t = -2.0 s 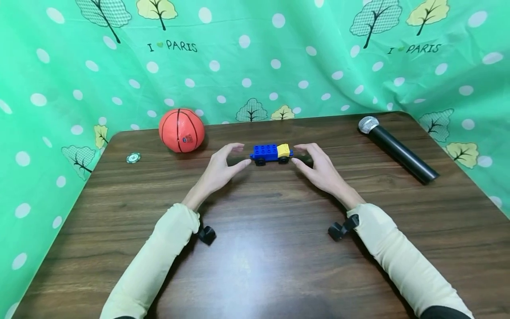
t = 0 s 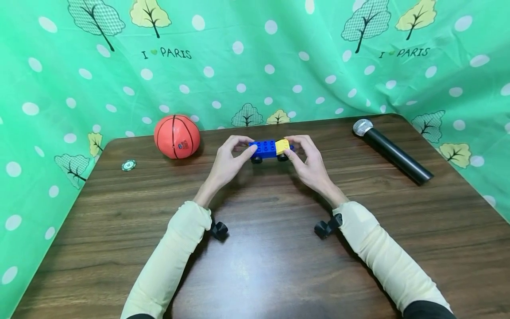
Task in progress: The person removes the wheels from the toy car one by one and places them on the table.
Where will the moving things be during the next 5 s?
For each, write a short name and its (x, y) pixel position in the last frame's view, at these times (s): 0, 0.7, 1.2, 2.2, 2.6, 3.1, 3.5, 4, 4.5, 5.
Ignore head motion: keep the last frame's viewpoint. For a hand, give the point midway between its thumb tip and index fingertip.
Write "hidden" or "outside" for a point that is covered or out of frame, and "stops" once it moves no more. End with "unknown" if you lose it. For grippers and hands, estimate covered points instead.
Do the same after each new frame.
blue and yellow toy car: (270, 149) (263, 159) (268, 165) (272, 167) (274, 166) (270, 163) (267, 161) stops
black toy wheel: (282, 158) hidden hidden hidden hidden (290, 153) (292, 152) (294, 152) (298, 153) (301, 151)
black toy wheel: (257, 159) (261, 177) hidden hidden hidden (279, 176) (277, 175) stops
left hand: (262, 145) (272, 149) (276, 155) (280, 157) (282, 157) (277, 153) (274, 151) stops
right hand: (293, 145) (289, 144) (285, 149) (287, 149) (289, 149) (290, 149) (294, 149) (301, 146) (307, 148) (306, 150)

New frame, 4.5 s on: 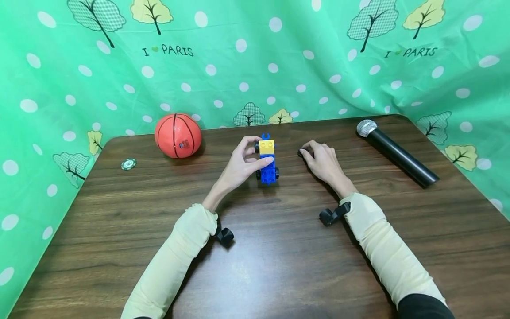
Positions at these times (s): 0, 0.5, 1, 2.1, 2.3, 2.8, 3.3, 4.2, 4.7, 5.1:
left hand: (274, 150) (274, 150) (275, 147) (281, 155) stops
right hand: (310, 148) (308, 150) (292, 158) (287, 164) stops

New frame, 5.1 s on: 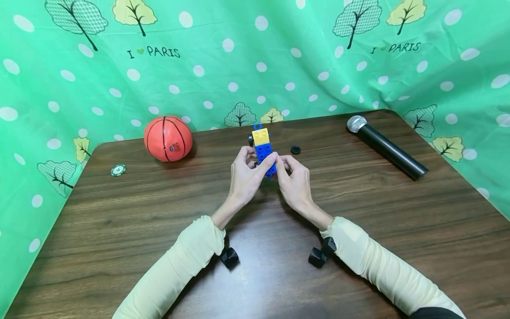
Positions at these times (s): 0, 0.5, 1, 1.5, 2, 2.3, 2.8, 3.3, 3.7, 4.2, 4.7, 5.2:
blue and yellow toy car: (264, 152) (265, 151) (266, 153) (256, 154) (253, 154) (253, 155) (254, 155) (254, 156) (254, 156) (254, 157) (269, 166) (269, 168)
black toy wheel: hidden hidden hidden (290, 159) (293, 154) (302, 151) (310, 149) stops
black toy wheel: hidden hidden hidden hidden hidden hidden hidden hidden hidden hidden (251, 172) (264, 150)
black toy wheel: (251, 140) (253, 139) (255, 141) (246, 143) (243, 144) (242, 145) (243, 144) (243, 145) (243, 145) (243, 145) (268, 151) (271, 164)
left hand: (276, 153) (277, 151) (277, 153) (269, 155) (265, 155) (264, 156) (265, 156) (265, 157) (265, 157) (266, 157) (279, 169) (268, 156)
right hand: (282, 161) (282, 161) (284, 164) (291, 157) (297, 153) (305, 151) (314, 148) (312, 147) (313, 148) (317, 143) (292, 149) (285, 166)

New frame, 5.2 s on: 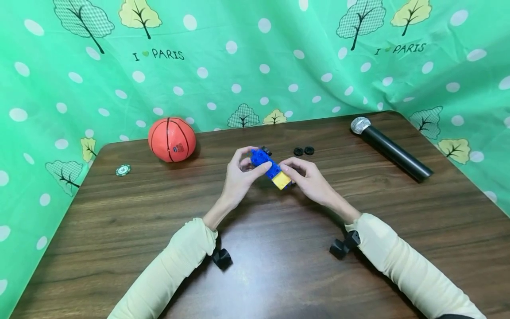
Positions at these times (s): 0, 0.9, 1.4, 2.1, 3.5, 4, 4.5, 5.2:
black toy wheel: (267, 152) hidden hidden hidden (288, 156) (295, 154) (307, 151) (318, 148)
black toy wheel: (273, 165) (279, 188) (281, 189) hidden (279, 185) stops
left hand: (271, 157) (276, 160) (277, 161) (279, 163) (272, 161) stops
right hand: (288, 167) (282, 156) (282, 155) (285, 156) (291, 154) (298, 153) (313, 150) (326, 146)

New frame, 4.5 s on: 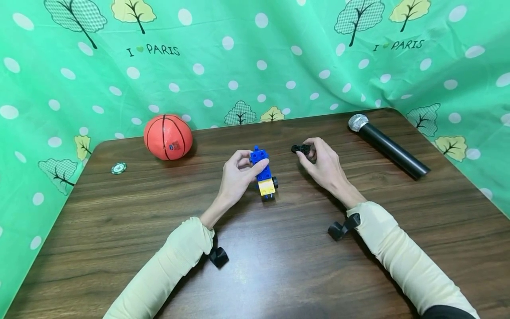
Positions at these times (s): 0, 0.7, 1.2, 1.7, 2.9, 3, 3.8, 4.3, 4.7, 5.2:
blue and yellow toy car: (263, 173) (262, 173) (263, 174) (263, 174) (263, 172) (263, 171) (262, 157) stops
black toy wheel: (304, 149) (315, 146) stops
black toy wheel: (275, 183) (274, 183) (274, 184) (275, 185) (275, 184) (275, 184) (275, 169) (275, 170) hidden hidden
right hand: (310, 148) (324, 144) (326, 143) (324, 145) (284, 172) (279, 177) (279, 168) stops

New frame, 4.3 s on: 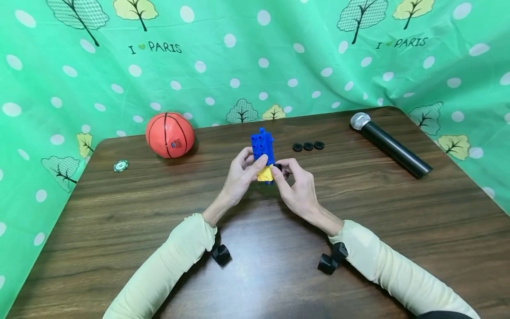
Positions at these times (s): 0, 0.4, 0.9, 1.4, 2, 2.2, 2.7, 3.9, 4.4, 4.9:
blue and yellow toy car: (263, 156) (262, 155) (262, 155) (264, 154) (261, 154) (259, 156) (251, 155) stops
black toy wheel: (277, 168) hidden hidden hidden hidden hidden (288, 156) (302, 156) (320, 148) (334, 144)
left hand: (273, 154) (272, 154) (272, 154) (275, 152) (272, 153) (268, 155) (261, 153) stops
right hand: (281, 168) (283, 164) (281, 166) (285, 162) (285, 160) (286, 158) (291, 154) (307, 154) (327, 147) (341, 141)

